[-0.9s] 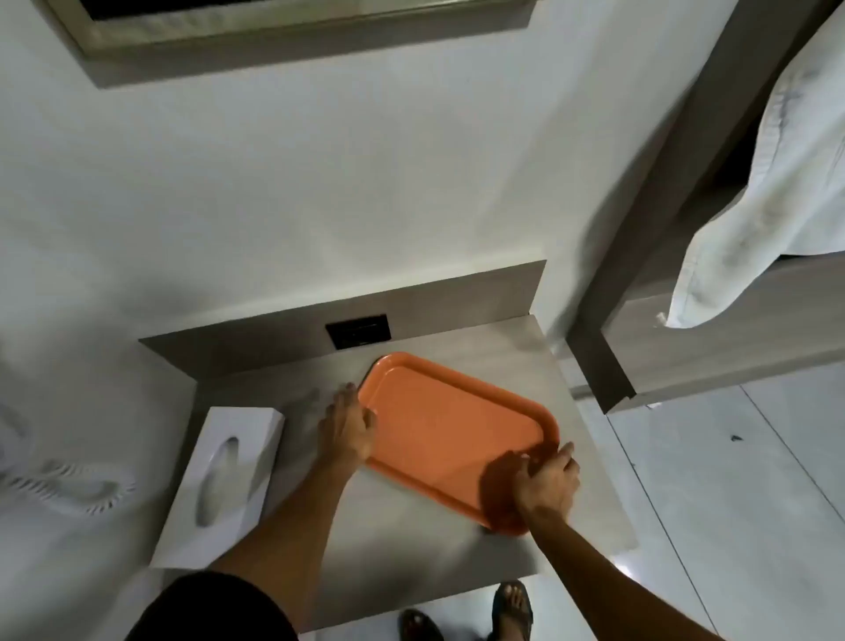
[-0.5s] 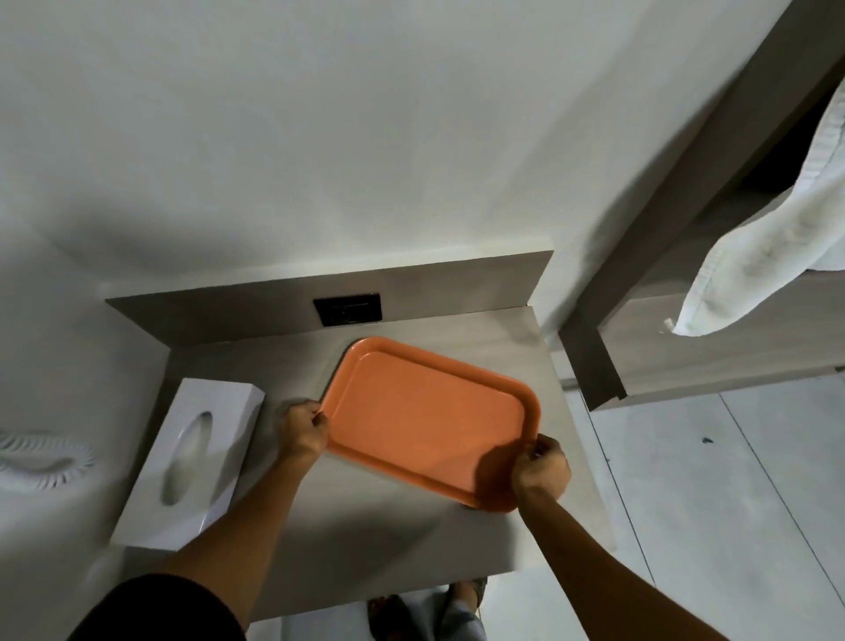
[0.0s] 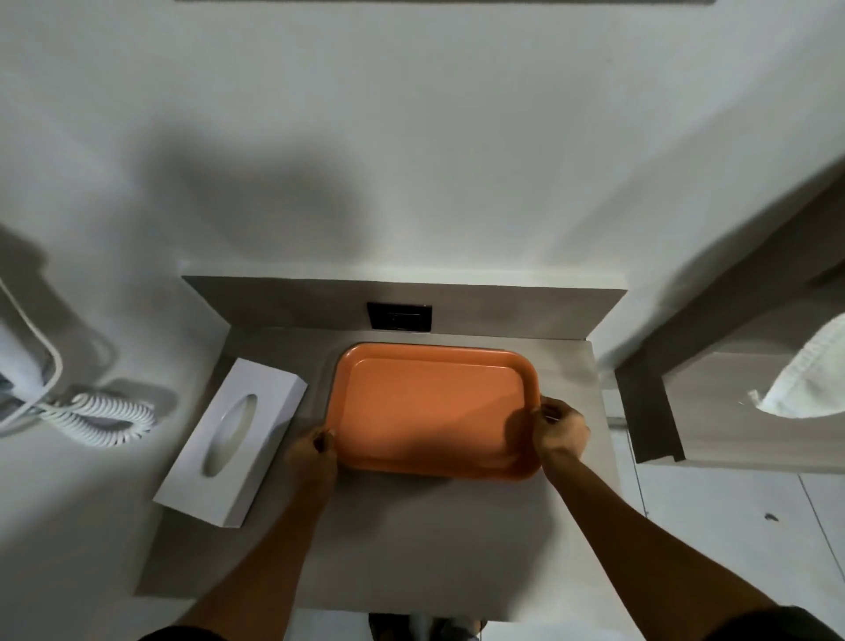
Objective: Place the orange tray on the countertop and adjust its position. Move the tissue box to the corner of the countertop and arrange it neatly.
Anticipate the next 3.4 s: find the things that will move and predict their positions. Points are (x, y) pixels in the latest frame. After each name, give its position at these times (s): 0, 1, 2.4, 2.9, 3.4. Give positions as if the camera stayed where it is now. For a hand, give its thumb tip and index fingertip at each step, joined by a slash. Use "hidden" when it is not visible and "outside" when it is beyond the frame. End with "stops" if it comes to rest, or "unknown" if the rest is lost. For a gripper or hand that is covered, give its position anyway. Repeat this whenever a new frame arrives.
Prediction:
orange plastic tray: (433, 410) (432, 402) (435, 393) stops
white tissue box: (231, 439) (231, 439) (238, 428) (249, 377) (243, 373)
left hand: (328, 437)/(331, 445) (392, 513)/(385, 458) (264, 469)/(200, 425) (279, 410)/(216, 378) (277, 414)/(215, 382)
right hand: (541, 416)/(540, 406) (452, 514)/(472, 461) (304, 534)/(306, 481) (304, 534)/(306, 478) (287, 504)/(287, 453)

